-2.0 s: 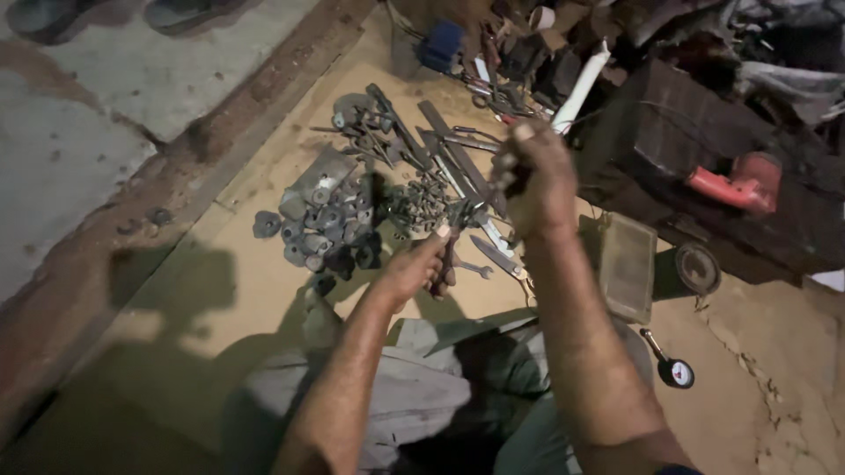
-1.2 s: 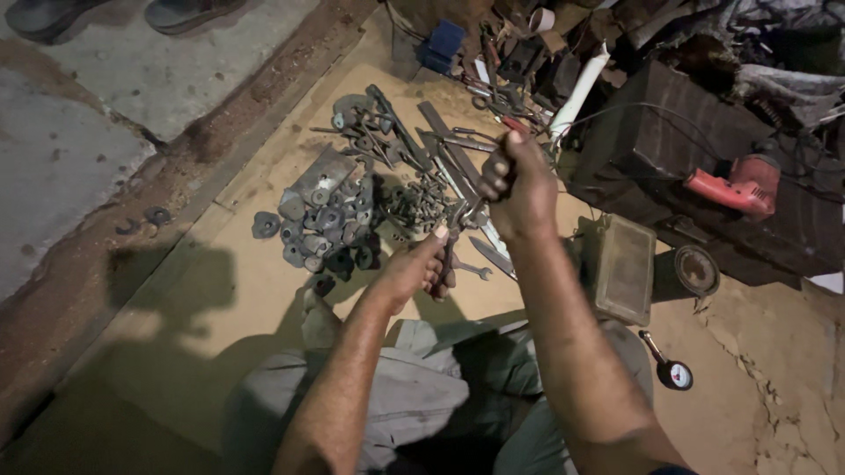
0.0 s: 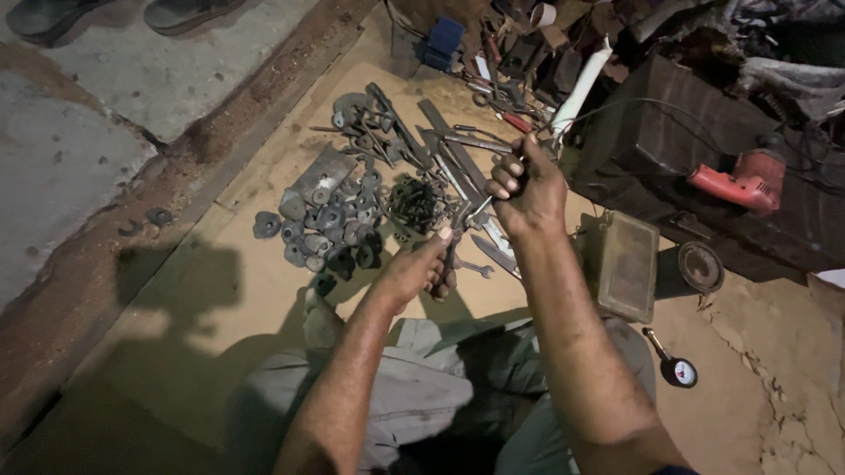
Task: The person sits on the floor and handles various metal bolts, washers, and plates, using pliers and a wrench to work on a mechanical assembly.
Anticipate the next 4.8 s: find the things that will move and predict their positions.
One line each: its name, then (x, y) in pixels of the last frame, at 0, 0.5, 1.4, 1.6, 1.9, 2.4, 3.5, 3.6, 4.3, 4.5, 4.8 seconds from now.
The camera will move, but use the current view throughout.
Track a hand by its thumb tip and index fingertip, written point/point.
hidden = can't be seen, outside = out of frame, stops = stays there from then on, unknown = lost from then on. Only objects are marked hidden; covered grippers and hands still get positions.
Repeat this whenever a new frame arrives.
silver wrench: (491, 199) (492, 198) (492, 196) (491, 196) (484, 198) hidden (488, 197) (488, 197) (477, 202) (467, 205) (455, 209)
bent metal rod with nut: (457, 216) (456, 215) (455, 213) (456, 213) (455, 213) hidden (453, 213) (453, 213) (406, 216) (391, 217) (402, 225)
left hand: (444, 231)/(452, 265) (441, 241)/(452, 264) (436, 228)/(451, 259) (439, 229)/(450, 260) (438, 232)/(450, 260) (436, 245)/(447, 253) (442, 231)/(451, 264) (442, 232)/(451, 264) (448, 235)/(451, 270) (446, 249)/(454, 264) (432, 228)/(445, 256)
right hand: (532, 136)/(523, 151) (402, 244)/(409, 224) (545, 134)/(531, 148) (540, 131)/(524, 146) (529, 126)/(512, 146) (388, 226)/(401, 222) (525, 140)/(522, 153) (523, 137)/(520, 152) (477, 152)/(473, 152) (404, 265)/(400, 253) (471, 191)/(466, 197)

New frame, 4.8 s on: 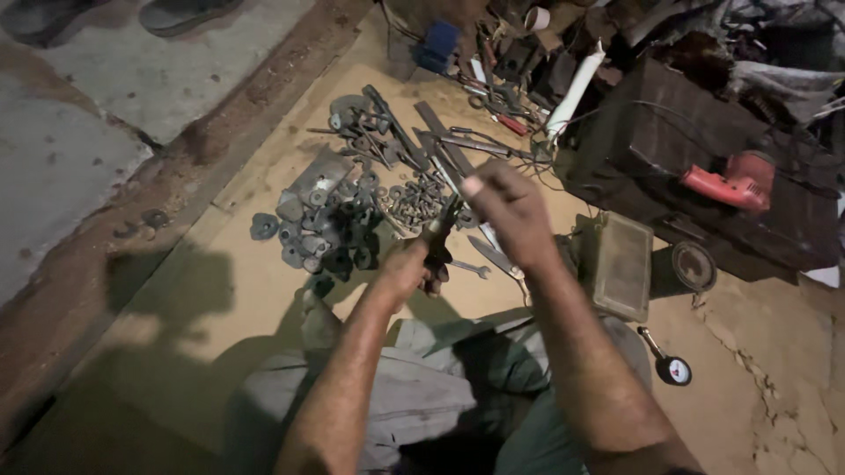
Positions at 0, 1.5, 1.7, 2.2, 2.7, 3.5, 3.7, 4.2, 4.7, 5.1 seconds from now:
metal pliers: (434, 245) (399, 245) (411, 251) (409, 252) (402, 243) (392, 228) (394, 227) (399, 231) (392, 230) (385, 230)
bent metal rod with nut: (399, 226) (394, 221) (411, 230) (407, 233) (403, 225) (417, 239) (419, 241) (426, 246) (421, 245) (428, 231)
left hand: (429, 229)/(442, 257) (403, 259)/(399, 256) (416, 261)/(418, 260) (415, 260)/(415, 265) (410, 253)/(405, 268) (411, 241)/(402, 246) (417, 240)/(408, 237) (421, 245)/(418, 240) (416, 245)/(408, 238) (393, 236)/(391, 239)
right hand: (467, 192)/(463, 198) (464, 225)/(455, 226) (446, 231)/(443, 234) (439, 240)/(440, 234) (437, 241)/(441, 238) (433, 247)/(433, 240) (430, 249)/(430, 240) (428, 257)/(427, 239) (428, 255)/(427, 239) (442, 240)/(444, 230)

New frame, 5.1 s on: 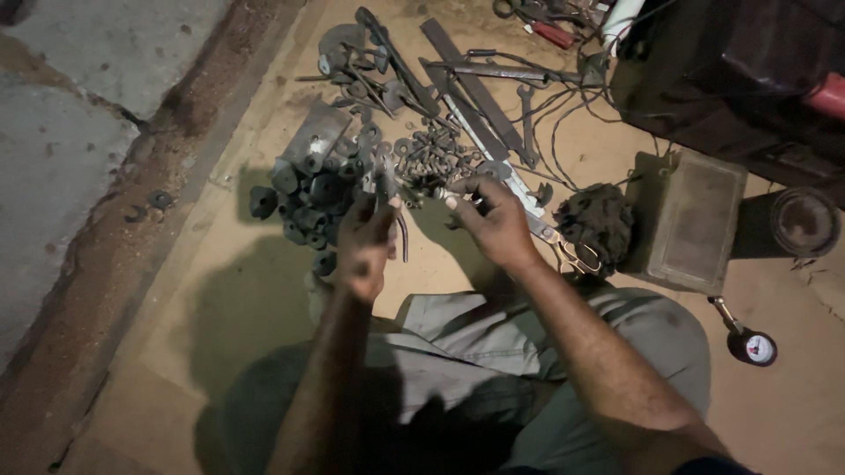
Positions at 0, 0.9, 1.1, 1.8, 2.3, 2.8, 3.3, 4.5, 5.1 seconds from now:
metal pliers: (385, 195) (423, 213) stops
bent metal rod with nut: (436, 194) (422, 192) (419, 194) (416, 195) (416, 195) (416, 195) (414, 189) (425, 192) (421, 194)
left hand: (395, 203)/(395, 204) (433, 229)/(433, 231) (434, 231)/(437, 232) (436, 233)/(432, 240) (436, 229)/(438, 236) (436, 230)/(435, 241) (436, 229)/(431, 236) (438, 234)/(431, 227) (436, 231)/(439, 236)

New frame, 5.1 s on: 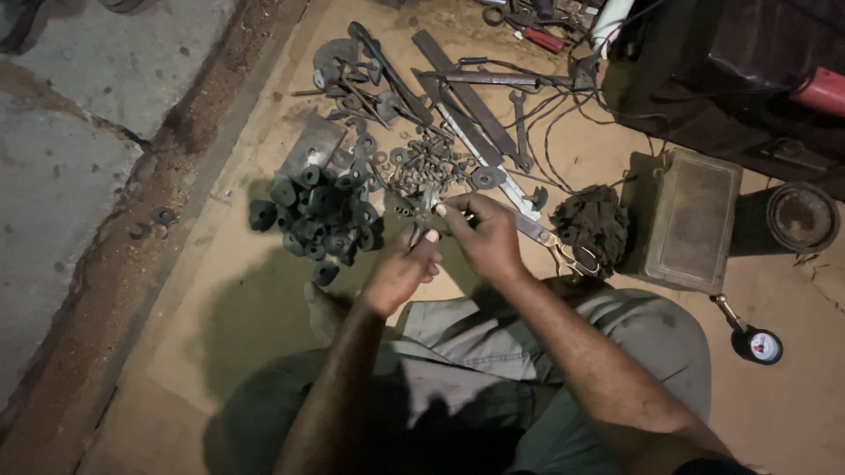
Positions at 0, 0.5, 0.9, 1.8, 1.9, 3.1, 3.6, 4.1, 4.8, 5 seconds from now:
metal pliers: (421, 224) (401, 214) (391, 215) (402, 246) (404, 238) (406, 254) (424, 264) (419, 262) (413, 259) (407, 260)
silver wrench: hidden (453, 188) (460, 221) (429, 252) (427, 254) (429, 260) (455, 217) (372, 220) (424, 209) (423, 213)
bent metal rod with nut: (416, 202) (390, 184) (391, 192) (393, 212) (396, 205) (396, 215) (424, 238) (416, 230) (404, 219) (398, 218)
left hand: (433, 238)/(436, 243) (393, 197)/(416, 223) (380, 191)/(409, 225) (381, 240)/(427, 267) (386, 234)/(425, 261) (391, 249)/(422, 276) (421, 261)/(427, 285) (415, 246)/(412, 253) (410, 258)/(404, 267) (406, 257)/(399, 264)
right hand: (447, 211)/(449, 207) (463, 197)/(456, 182) (476, 231)/(477, 222) (444, 261)/(441, 274) (440, 262)/(435, 276) (449, 296)/(448, 274) (481, 197)/(475, 190) (389, 256)/(378, 237) (418, 160)/(425, 173) (425, 161)/(429, 174)

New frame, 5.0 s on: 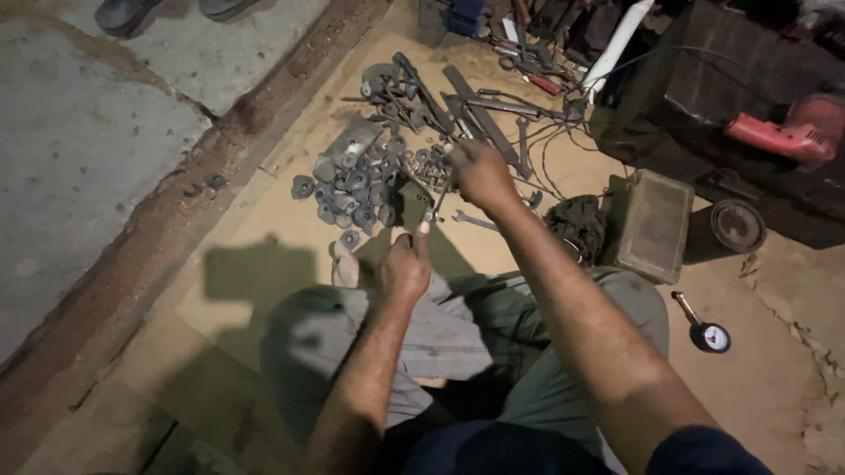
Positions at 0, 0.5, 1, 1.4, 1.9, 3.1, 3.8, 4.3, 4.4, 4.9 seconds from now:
metal pliers: (422, 232) (423, 227) (412, 220) (419, 225) (429, 231) (415, 217) (422, 220) (423, 221) (423, 220) (432, 234)
silver wrench: (442, 191) (444, 198) (426, 233) (427, 243) (459, 226) (437, 231) (433, 242) (435, 243) (436, 241) (458, 204)
left hand: (424, 226)/(414, 239) (421, 232)/(415, 240) (410, 219)/(414, 246) (415, 223)/(420, 254) (426, 230)/(430, 264) (415, 221)/(409, 236) (420, 224)/(421, 247) (420, 220)/(423, 251) stops
right hand: (450, 148)/(449, 162) (443, 190)/(449, 187) (430, 244)/(431, 248) (422, 270)/(429, 275) (463, 235)/(454, 223) (446, 223)/(441, 232) (429, 259)/(428, 277) (429, 270)/(435, 280) (431, 268)/(437, 271) (468, 199)/(463, 190)

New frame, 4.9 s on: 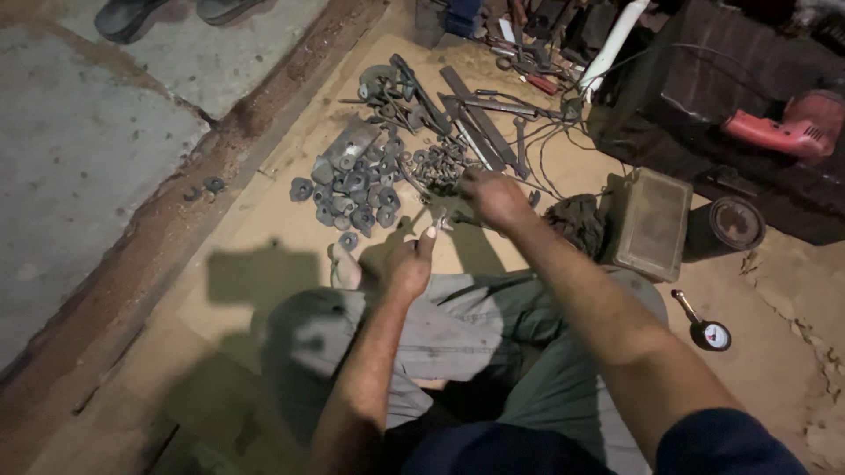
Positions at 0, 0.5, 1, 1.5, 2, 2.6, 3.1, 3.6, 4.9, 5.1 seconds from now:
metal pliers: (430, 235) (423, 232) (424, 224) (418, 233) (417, 231) (421, 232) (423, 229) (432, 234) (401, 220) (402, 220)
silver wrench: (456, 205) (437, 204) (449, 199) (460, 215) (445, 226) (446, 225) (455, 207) (462, 200) (414, 225) (417, 226)
bent metal rod with nut: (425, 201) (419, 197) (422, 195) (416, 193) (414, 192) (415, 190) (415, 190) (428, 197) (402, 193) (403, 193)
left hand: (431, 230)/(425, 255) (422, 229)/(412, 250) (421, 226)/(415, 247) (406, 218)/(429, 250) (402, 216)/(432, 245) (404, 217)/(431, 245) (410, 215)/(435, 247) (426, 221)/(436, 257) (400, 215)/(412, 245) (404, 216)/(406, 244)
right hand: (466, 200)/(461, 191) (454, 191)/(446, 183) (462, 191)/(463, 181) (476, 212)/(479, 219) (460, 229)/(458, 235) (460, 229)/(460, 236) (471, 193)/(471, 205) (468, 170)/(470, 170) (420, 247)/(425, 235) (425, 238)/(425, 242)

